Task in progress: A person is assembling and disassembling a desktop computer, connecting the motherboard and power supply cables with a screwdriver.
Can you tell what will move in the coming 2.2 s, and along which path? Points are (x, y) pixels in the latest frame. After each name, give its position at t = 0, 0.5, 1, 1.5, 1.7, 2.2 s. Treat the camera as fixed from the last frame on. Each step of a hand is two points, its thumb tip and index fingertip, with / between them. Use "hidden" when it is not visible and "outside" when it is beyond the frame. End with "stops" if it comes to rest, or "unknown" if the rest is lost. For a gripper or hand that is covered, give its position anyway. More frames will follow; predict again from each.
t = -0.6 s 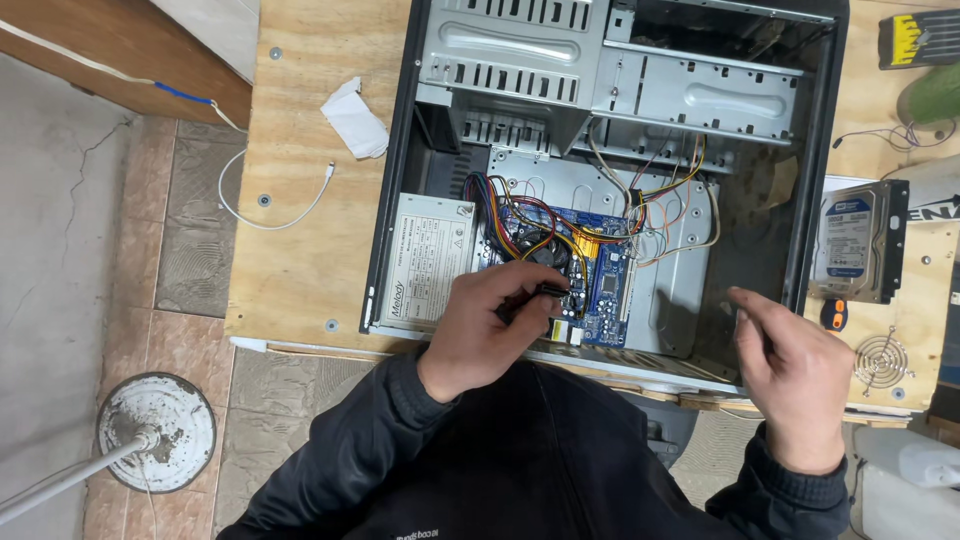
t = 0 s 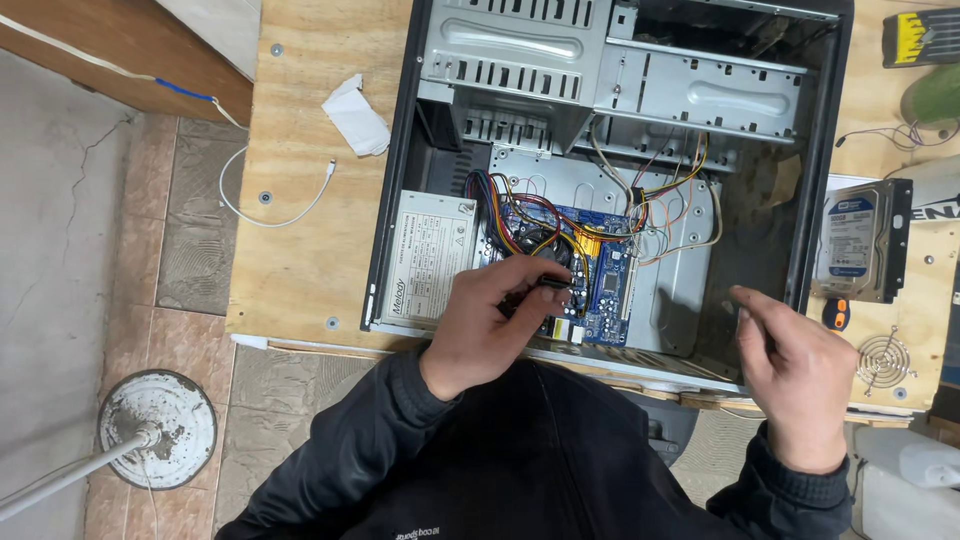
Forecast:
black power supply connector with colored wires: (552, 283) (561, 296) (568, 306) (565, 303) (571, 306) (579, 315)
left hand: (550, 290)/(566, 275) (549, 297)/(572, 287) (564, 306)/(585, 298) (562, 311)/(576, 295) (560, 304)/(578, 295) (562, 313)/(577, 307)
right hand: (753, 312)/(738, 293) (751, 311)/(737, 293) (750, 310)/(736, 292) (751, 311)/(735, 293) (752, 310)/(735, 293) (877, 354)/(862, 338)

